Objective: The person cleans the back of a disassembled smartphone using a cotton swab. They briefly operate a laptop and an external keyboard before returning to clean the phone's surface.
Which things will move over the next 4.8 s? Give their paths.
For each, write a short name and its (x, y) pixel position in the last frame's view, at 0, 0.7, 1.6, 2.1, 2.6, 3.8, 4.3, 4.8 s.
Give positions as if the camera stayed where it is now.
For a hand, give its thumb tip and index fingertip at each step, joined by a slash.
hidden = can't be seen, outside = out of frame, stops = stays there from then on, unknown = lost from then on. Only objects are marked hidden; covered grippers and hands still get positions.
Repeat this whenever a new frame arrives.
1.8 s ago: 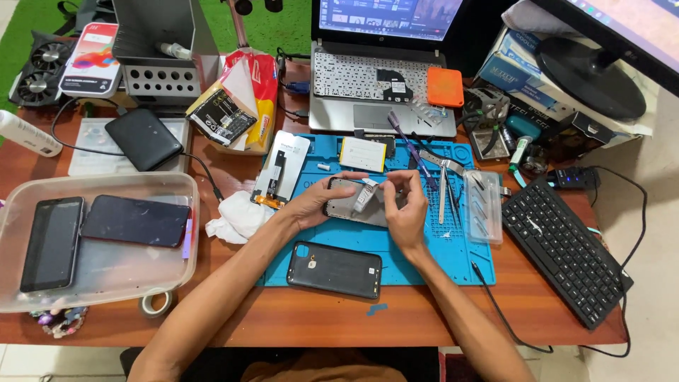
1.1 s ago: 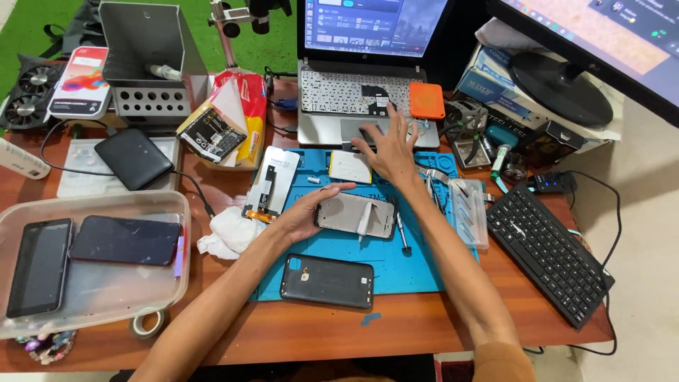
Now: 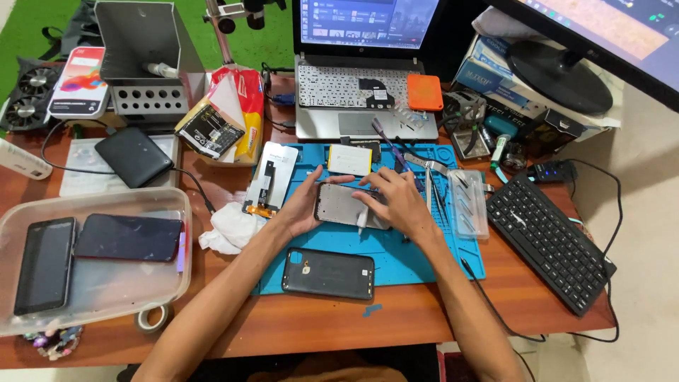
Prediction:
gray smartphone frame: (352, 207) (353, 207) (354, 199) (353, 198) (340, 199) (354, 208) stops
small white tube with nozzle: (365, 214) (365, 215) (411, 162) (418, 156) (424, 155) (365, 178) stops
left hand: (318, 167)/(351, 178) (316, 165)/(352, 177) (316, 163)/(350, 171) (319, 163)/(351, 176) (315, 195)/(347, 175) (331, 177)/(343, 174) (336, 185)/(347, 174) (336, 185)/(346, 172)
right hand: (356, 192)/(361, 186) (375, 208)/(371, 203) (420, 160)/(419, 168) (427, 155)/(427, 157) (425, 155)/(422, 148) (361, 183)/(365, 175) stops

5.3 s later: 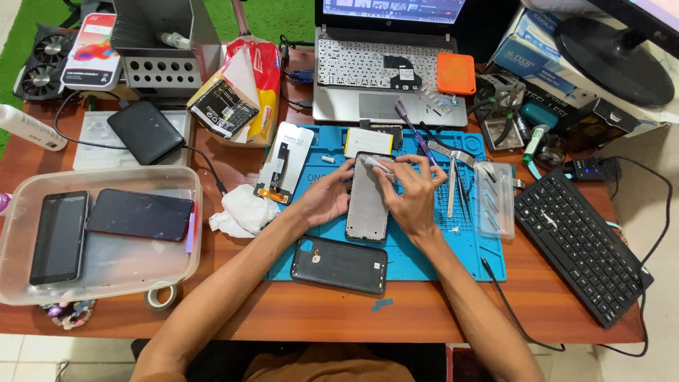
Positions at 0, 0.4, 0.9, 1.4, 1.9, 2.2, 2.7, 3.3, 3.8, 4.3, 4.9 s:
left hand: (351, 172)/(364, 159) (352, 173)/(365, 158) (351, 170)/(365, 159) (350, 168)/(364, 160) (352, 171)/(365, 159) (351, 173)/(366, 158) (352, 173)/(366, 158) (349, 169)/(366, 159) (347, 163)/(367, 159) stops

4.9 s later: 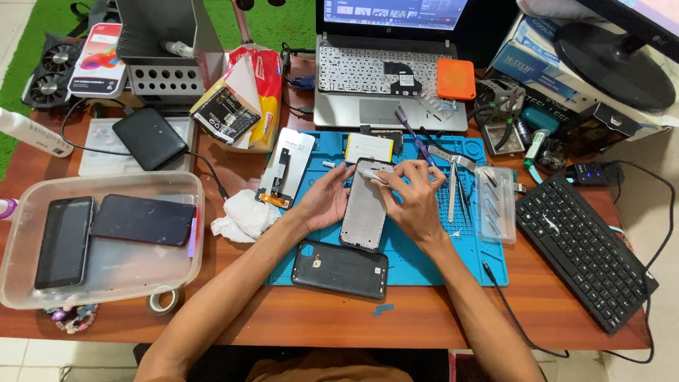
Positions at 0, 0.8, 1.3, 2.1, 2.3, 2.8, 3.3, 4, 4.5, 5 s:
small white tube with nozzle: (378, 178) (377, 181) (377, 181) (374, 186) (374, 185) (374, 188) (375, 189) (372, 193) stops
right hand: (379, 180)/(377, 178) (378, 182)/(377, 182) (378, 181)/(377, 181) (376, 186)/(374, 186) (378, 185)/(376, 185) (376, 187)/(374, 189) (377, 187)/(375, 189) (375, 192)/(374, 195) stops

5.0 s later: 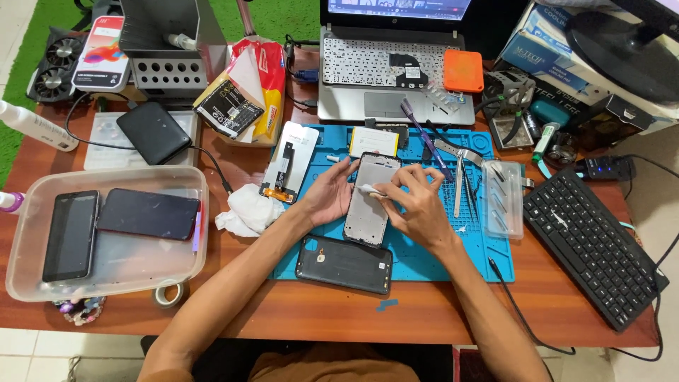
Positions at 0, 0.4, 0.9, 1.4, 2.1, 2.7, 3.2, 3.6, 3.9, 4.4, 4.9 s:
gray smartphone frame: (372, 198) (372, 199) (372, 199) (372, 198) (372, 199) (373, 199) (372, 199) (371, 199) (372, 198) (372, 198) (370, 184)
small white tube with nozzle: (377, 192) (377, 190) (375, 194) (374, 197) (374, 201) (375, 199) (373, 203) (372, 204) (373, 205) (373, 204) (405, 171)
left hand: (348, 157)/(370, 157) (349, 157)/(371, 158) (348, 156)/(370, 157) (349, 157)/(371, 157) (348, 158)/(370, 157) (348, 158)/(371, 157) (348, 158)/(370, 157) (347, 158)/(370, 158) (348, 157)/(370, 158) (348, 158)/(370, 158) (347, 174)/(365, 153)
right hand: (379, 191)/(380, 195) (379, 190)/(380, 193) (377, 194)/(378, 197) (376, 197)/(377, 200) (376, 200)/(378, 204) (376, 198)/(377, 202) (376, 202)/(377, 206) (375, 204)/(377, 207) (374, 206)/(375, 208) (374, 205)/(376, 207) (401, 170)/(397, 169)

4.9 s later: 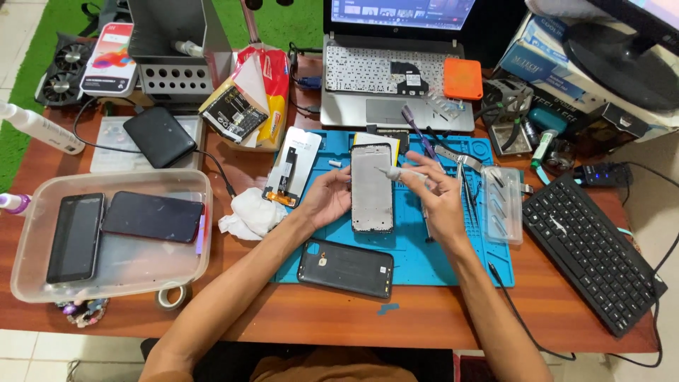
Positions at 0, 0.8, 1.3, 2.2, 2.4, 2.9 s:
small white tube with nozzle: (406, 175) (376, 193) (374, 198) (369, 202) stops
left hand: (349, 177)/(366, 157) (349, 164)/(370, 161) stops
right hand: (403, 174)/(398, 173) (378, 196)/(376, 191) (376, 198)/(374, 197) (370, 204)/(369, 203) stops

